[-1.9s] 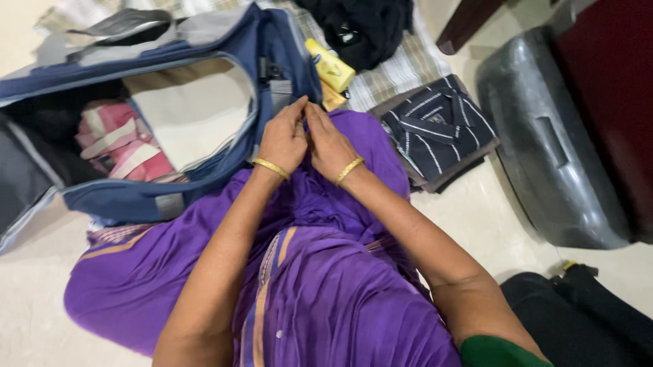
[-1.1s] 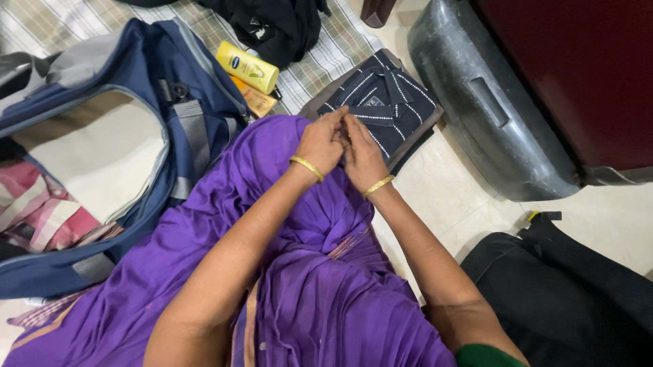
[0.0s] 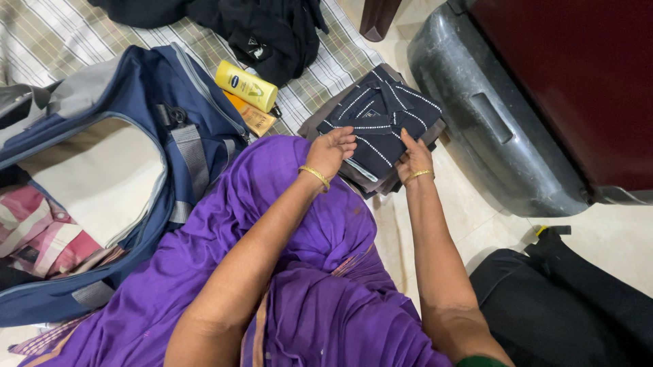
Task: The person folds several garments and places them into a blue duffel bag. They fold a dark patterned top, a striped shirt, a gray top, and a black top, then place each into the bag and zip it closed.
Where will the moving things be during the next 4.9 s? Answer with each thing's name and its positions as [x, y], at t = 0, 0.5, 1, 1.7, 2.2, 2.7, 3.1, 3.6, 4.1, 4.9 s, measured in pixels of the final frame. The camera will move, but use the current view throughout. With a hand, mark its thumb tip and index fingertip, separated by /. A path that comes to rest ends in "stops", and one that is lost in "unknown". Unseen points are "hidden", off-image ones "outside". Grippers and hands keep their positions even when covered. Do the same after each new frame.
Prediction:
dark top with white dotted stripes: [381, 120] [386, 123] [378, 128] [291, 156] [221, 176] [176, 198] [117, 222] [52, 211] [23, 234] outside
left hand: [343, 149]/[351, 129] [331, 133]/[333, 124] [323, 127]/[335, 132] [240, 173]/[236, 132] [171, 200]/[159, 158] [120, 229]/[110, 191] [57, 255]/[51, 229] [3, 229]/outside outside [45, 280]/[6, 228]
right hand: [404, 131]/[406, 127] [398, 126]/[413, 113] [401, 133]/[411, 106] [337, 143]/[329, 121] [266, 152]/[256, 133] [222, 164]/[216, 155] [159, 178]/[156, 176] [82, 176]/[78, 172] [51, 224]/[59, 210] [33, 269]/[2, 229]

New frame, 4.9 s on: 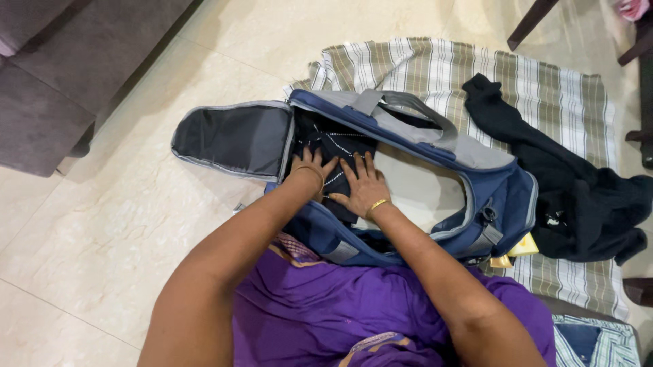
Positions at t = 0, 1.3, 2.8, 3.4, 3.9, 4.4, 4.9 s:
dark top with white dotted stripes: [337, 158] [350, 160] [332, 177] stops
left hand: [319, 203]/[338, 155] [337, 209]/[332, 196] [426, 232]/[457, 199] [517, 277]/[558, 251] [590, 348]/[648, 330] outside outside
right hand: [330, 196]/[343, 157] [357, 226]/[352, 205] [437, 243]/[457, 212] [526, 289]/[557, 263] [608, 366]/[644, 344] outside outside

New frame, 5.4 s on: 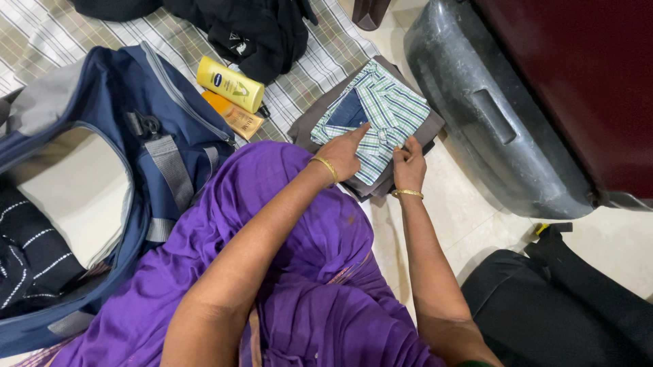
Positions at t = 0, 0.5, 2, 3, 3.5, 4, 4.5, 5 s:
green and white striped shirt: [371, 118] [369, 119] [337, 143] [159, 197] [78, 224] outside outside outside
left hand: [351, 159]/[367, 123] [336, 145]/[338, 117] [279, 148]/[280, 120] [63, 245]/[52, 213] outside outside outside outside
right hand: [396, 150]/[411, 138] [383, 135]/[390, 127] [354, 149]/[359, 114] [158, 192]/[145, 168] [67, 222]/[51, 203] outside outside [8, 296]/outside

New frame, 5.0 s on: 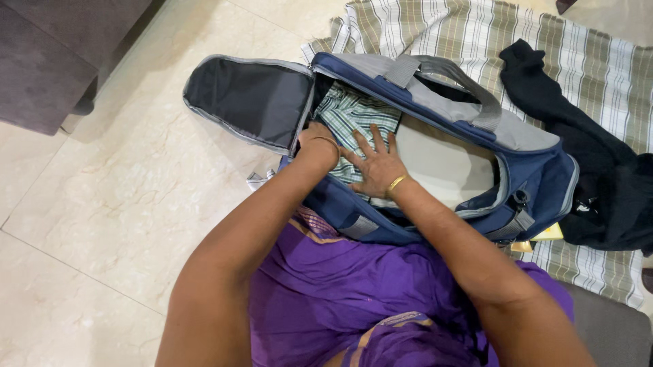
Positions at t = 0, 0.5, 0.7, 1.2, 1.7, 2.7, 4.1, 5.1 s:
green and white striped shirt: [353, 131] [361, 132] [363, 139] [365, 155] stops
folded gray top: [607, 329] [607, 329] [607, 329] [607, 329] [607, 329] [607, 329] [607, 349] [616, 360]
left hand: [336, 150]/[321, 130] [330, 161]/[328, 138] [359, 148]/[349, 131] [438, 177]/[453, 167] [509, 225]/[531, 221] [596, 304]/[622, 303] [597, 296]/[599, 285] [647, 358]/[647, 331]
right hand: [349, 189]/[341, 148] [355, 190]/[351, 152] [369, 187]/[368, 151] [454, 211]/[472, 177] [526, 265]/[555, 238] [621, 355]/outside outside/[642, 361] outside/[630, 364]

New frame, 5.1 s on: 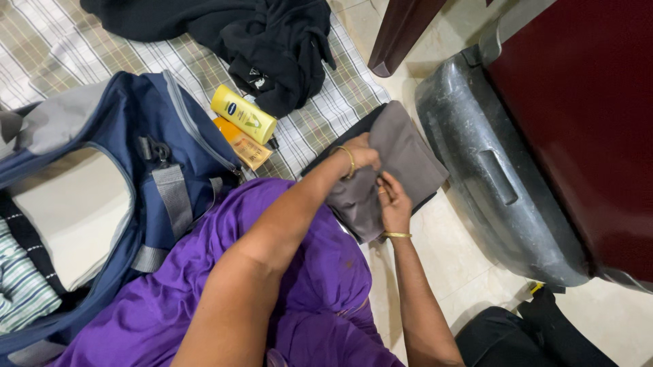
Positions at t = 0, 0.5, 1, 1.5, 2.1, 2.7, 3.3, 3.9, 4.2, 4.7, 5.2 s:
folded gray top: [388, 173] [429, 204] [423, 230] [415, 239] [331, 223] [269, 241] [188, 266] [85, 296] [37, 308] [9, 266] [68, 227]
left hand: [377, 165]/[373, 141] [443, 226]/[437, 170] [469, 261]/[468, 197] [438, 226]/[428, 163] [309, 215]/[313, 155] [226, 238]/[219, 174] [120, 271]/[114, 207] [16, 300]/[14, 248] outside outside [7, 238]/outside
right hand: [380, 189]/[384, 174] [442, 214]/[429, 203] [438, 239]/[419, 219] [414, 235]/[385, 215] [371, 231]/[360, 202] [325, 234]/[321, 195] [260, 234]/[256, 196] [170, 247]/[165, 197] [114, 250]/[112, 211] [80, 204]/[78, 175] [118, 161]/[116, 123]

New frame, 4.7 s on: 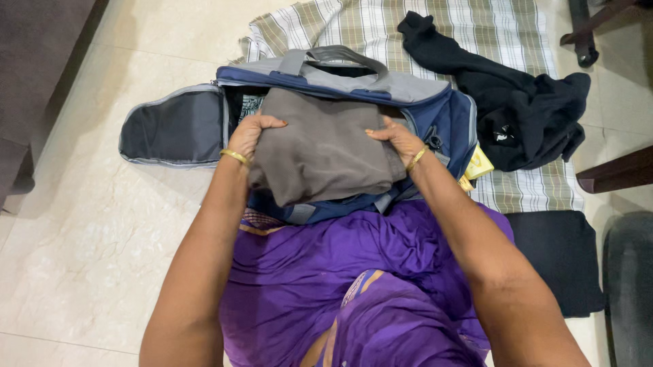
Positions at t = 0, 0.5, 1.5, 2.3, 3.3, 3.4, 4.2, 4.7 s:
folded gray top: [324, 147] [332, 142] [351, 147] [343, 150] [362, 147] [365, 170] stops
left hand: [280, 123]/[287, 111] [299, 128]/[293, 103] [338, 188]/[345, 135] [332, 142]/[325, 107] [352, 181]/[345, 160] [368, 173]/[360, 164] [485, 228]/[498, 220] [543, 258]/[561, 253]
right hand: [369, 134]/[365, 114] [374, 119]/[389, 94] [374, 159]/[381, 138] [361, 140]/[371, 108] [371, 181]/[385, 170] [379, 182]/[388, 167] [507, 256]/[509, 236] [570, 288]/[578, 271]

